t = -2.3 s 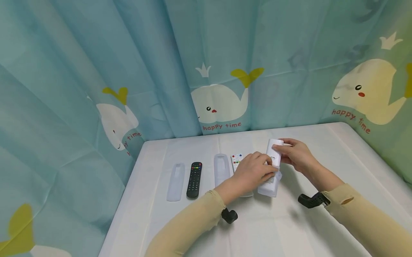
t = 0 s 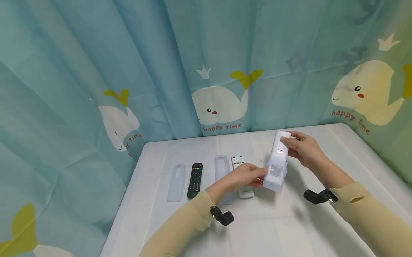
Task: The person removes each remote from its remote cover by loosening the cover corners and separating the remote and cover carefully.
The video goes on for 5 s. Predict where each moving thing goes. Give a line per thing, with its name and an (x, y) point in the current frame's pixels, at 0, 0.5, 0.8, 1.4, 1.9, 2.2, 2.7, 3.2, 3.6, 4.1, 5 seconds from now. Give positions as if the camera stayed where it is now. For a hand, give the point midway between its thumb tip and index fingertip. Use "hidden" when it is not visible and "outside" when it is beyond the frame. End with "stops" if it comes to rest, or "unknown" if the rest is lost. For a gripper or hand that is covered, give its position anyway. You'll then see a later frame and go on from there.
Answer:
white remote with QR code on back: (278, 160) (274, 158) (275, 158) (279, 159) (274, 160) (275, 159) (274, 159) (273, 158) (273, 156) (271, 154) (272, 153)
translucent silicone remote cover: (276, 174) (272, 172) (273, 173) (276, 179) (273, 182) (272, 181) (271, 183) (270, 183) (270, 184) (265, 182) (269, 184)
left hand: (267, 174) (268, 173) (269, 176) (272, 180) (274, 180) (272, 179) (272, 179) (270, 178) (271, 180) (268, 176) (270, 176)

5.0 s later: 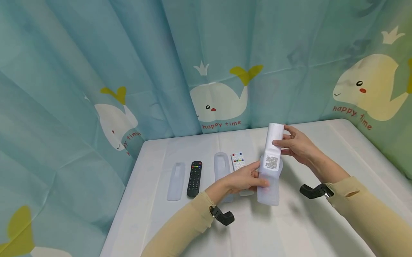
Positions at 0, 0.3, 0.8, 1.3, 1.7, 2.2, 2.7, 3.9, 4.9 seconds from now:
white remote with QR code on back: (272, 151) (273, 151) (274, 148) (276, 146) (276, 146) (274, 147) (275, 145) (289, 141) (292, 165)
translucent silicone remote cover: (269, 182) (270, 185) (266, 183) (267, 185) (265, 186) (264, 185) (266, 187) (267, 172) (270, 171)
left hand: (270, 175) (272, 177) (269, 172) (270, 175) (269, 174) (268, 172) (269, 176) (262, 163) (263, 165)
right hand: (276, 133) (276, 133) (279, 130) (281, 129) (280, 132) (279, 135) (280, 133) (291, 141) (298, 165)

